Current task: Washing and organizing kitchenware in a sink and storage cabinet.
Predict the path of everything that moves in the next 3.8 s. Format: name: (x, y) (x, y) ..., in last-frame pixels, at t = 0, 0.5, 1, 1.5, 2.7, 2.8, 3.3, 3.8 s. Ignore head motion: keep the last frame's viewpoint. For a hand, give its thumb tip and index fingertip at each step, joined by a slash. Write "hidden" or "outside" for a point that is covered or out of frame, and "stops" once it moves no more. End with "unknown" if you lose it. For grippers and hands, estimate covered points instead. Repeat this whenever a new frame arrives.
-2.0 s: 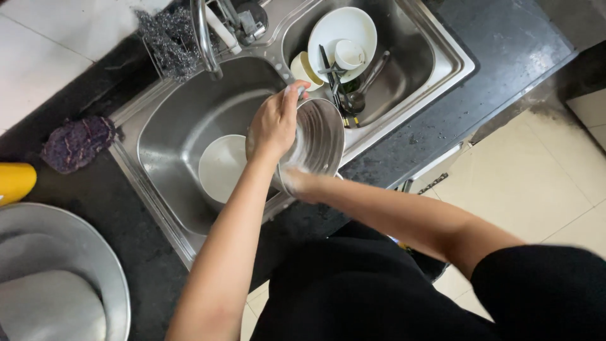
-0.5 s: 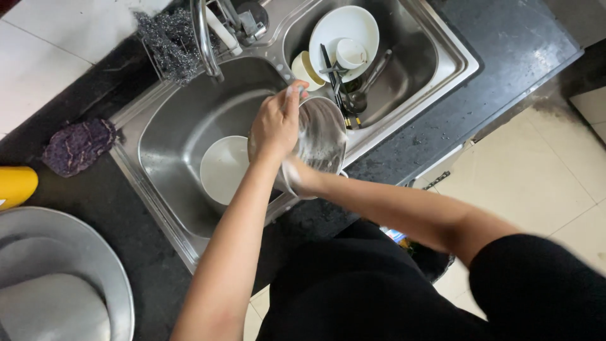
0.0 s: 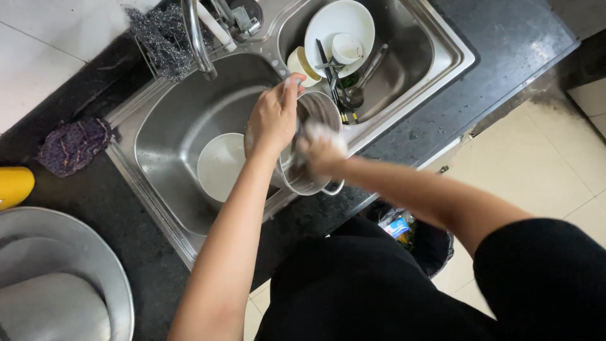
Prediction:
soapy scrubbing cloth: (318, 139) (315, 131) (302, 149) (290, 165) (277, 174) (303, 155) (309, 145) (309, 122)
right hand: (303, 155)/(296, 142) (282, 128)/(277, 124) (281, 146)/(278, 141) (290, 172)/(287, 162) (279, 182)/(266, 168) (301, 175)/(283, 166) (292, 156)/(297, 146) (286, 91)/(281, 95)

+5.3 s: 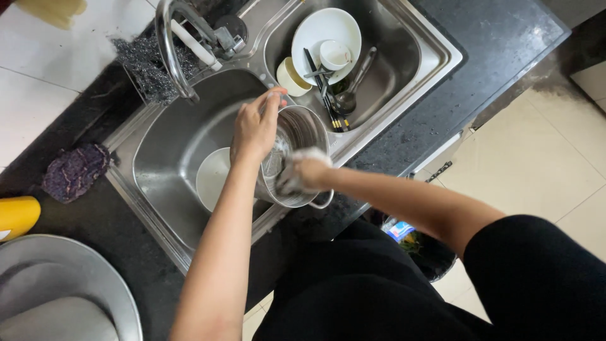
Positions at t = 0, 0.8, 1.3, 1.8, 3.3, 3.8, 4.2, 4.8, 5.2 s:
steel pot with handles: (287, 155) (287, 159) (289, 164) (291, 169) (247, 137) (262, 131) (259, 161) stops
soapy scrubbing cloth: (299, 170) (296, 130) (291, 149) (303, 173) (360, 172) (375, 125) (341, 114) (320, 118) (332, 123)
bunch of black chopsticks: (326, 92) (326, 92) (326, 92) (326, 92) (326, 92) (326, 92) (326, 92) (317, 74) (313, 90)
left hand: (275, 92)/(283, 90) (272, 92)/(284, 92) (277, 100)/(286, 99) (279, 108)/(284, 105) (242, 165)/(243, 163) (261, 153)/(265, 149) (265, 183)/(268, 176) (267, 204)/(268, 195) (271, 226)/(271, 218)
right hand: (282, 181)/(275, 175) (278, 108)/(276, 112) (287, 160)/(279, 158) (298, 197)/(292, 192) (372, 160)/(356, 151) (399, 101)/(372, 100) (361, 68)/(346, 78) (296, 98)/(291, 110) (315, 115)/(315, 126)

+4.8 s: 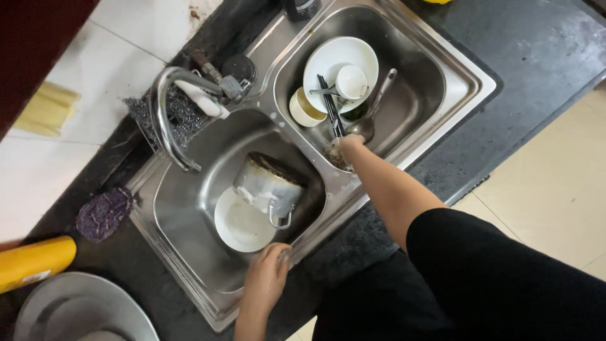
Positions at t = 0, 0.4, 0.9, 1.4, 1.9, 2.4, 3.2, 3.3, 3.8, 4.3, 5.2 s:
soapy scrubbing cloth: (338, 153) (351, 158) (335, 245) (373, 203) (381, 159) (334, 223) (397, 167) (389, 170) (385, 168) (341, 163) (334, 156)
bunch of black chopsticks: (331, 109) (329, 125) (296, 157) (313, 193) (346, 235) (304, 218) (255, 258) (261, 251) (261, 242) (250, 280) (250, 280)
metal soup spoons: (327, 93) (327, 93) (327, 93) (327, 93) (327, 93) (327, 93) (327, 93) (327, 93) (327, 93) (327, 93) (357, 131)
left hand: (286, 258)/(287, 248) (293, 278)/(293, 268) (314, 187)/(318, 187) (310, 193)/(322, 198) (351, 236)/(348, 247) (308, 219)/(317, 225) (248, 283)/(250, 279) (251, 276)/(251, 269) (259, 264)/(254, 248) (237, 250)/(223, 227) (279, 232)/(262, 207)
right hand: (312, 137)/(309, 148) (333, 152)/(334, 162) (315, 238)/(311, 235) (381, 182)/(356, 185) (378, 146)/(378, 140) (333, 198)/(326, 198) (391, 141)/(386, 146) (384, 148)/(377, 153) (377, 147)/(373, 147) (331, 126)/(336, 142) (332, 128)/(323, 144)

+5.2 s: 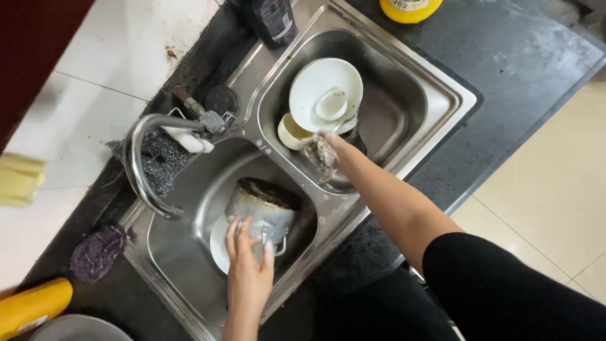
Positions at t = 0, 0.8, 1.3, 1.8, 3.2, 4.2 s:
soapy scrubbing cloth: (321, 154) (331, 246) (336, 184) (303, 199) (327, 154) (340, 163)
metal soup spoons: (341, 127) (297, 242) (285, 234) hidden (281, 226) (241, 252)
left hand: (265, 242)/(246, 217) (303, 213)/(316, 207) (294, 214)/(301, 216) (300, 214)/(301, 210) (297, 213)/(301, 213) (245, 267)/(237, 251)
right hand: (316, 125)/(309, 142) (310, 239)/(306, 238) (342, 178)/(333, 160) (299, 207)/(290, 184) (323, 136)/(323, 125) (334, 137)/(330, 144)

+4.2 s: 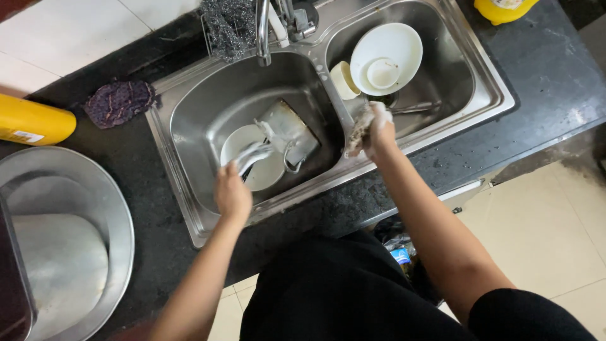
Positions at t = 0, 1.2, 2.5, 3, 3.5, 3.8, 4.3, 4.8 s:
soapy scrubbing cloth: (365, 127) (385, 114) (339, 138) (306, 158) (327, 117) (335, 99) (311, 134) (314, 180)
metal soup spoons: (253, 154) hidden hidden (225, 192) stops
steel ladle: (407, 109) (377, 90) (291, 158) (280, 169) (260, 191) (282, 190) (303, 166) (227, 173)
left hand: (237, 179)/(235, 162) (262, 154)/(259, 131) (288, 158)/(295, 168) (276, 173)/(279, 172) (282, 159)/(283, 157) (309, 150)/(312, 160) (295, 148)/(301, 155) (203, 112)/(209, 123)
right hand: (374, 101)/(365, 107) (377, 128)/(380, 120) (339, 127)/(345, 117) (293, 182)/(283, 151) (312, 125)/(312, 109) (346, 98)/(354, 85) (313, 126)/(308, 121) (305, 179)/(301, 171)

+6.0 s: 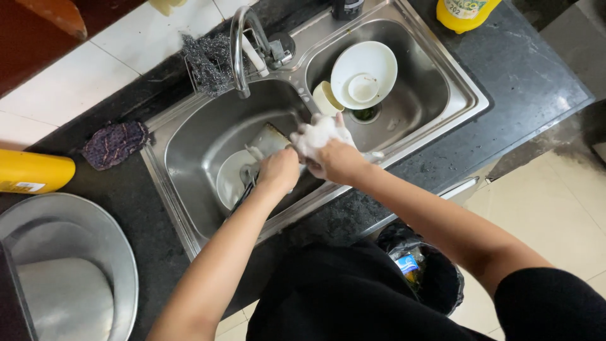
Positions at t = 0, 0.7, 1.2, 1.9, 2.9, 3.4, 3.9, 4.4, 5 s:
soapy scrubbing cloth: (318, 140) (339, 103) (315, 134) (338, 154) (370, 101) (358, 87) (351, 90) (317, 131) (301, 154)
steel ladle: hidden (314, 122) (312, 136) (233, 184) (250, 189) hidden hidden hidden hidden
small white cup: (363, 87) (363, 87) (363, 87) (363, 87) (363, 87) (356, 62) (341, 72) (294, 114) (286, 142)
left hand: (292, 162)/(296, 163) (310, 142)/(313, 156) (282, 141)/(281, 142) (238, 187)/(238, 182) (242, 172)/(240, 165) (259, 160)/(260, 155) (267, 161)/(268, 157) (287, 118)/(297, 122) (284, 141)/(299, 141)
right hand: (304, 153)/(298, 133) (330, 91)/(329, 84) (299, 125)/(306, 116) (319, 156)/(316, 149) (353, 98)/(352, 100) (348, 85)/(348, 86) (352, 73)/(347, 70) (315, 136)/(308, 125) (287, 167)/(288, 150)

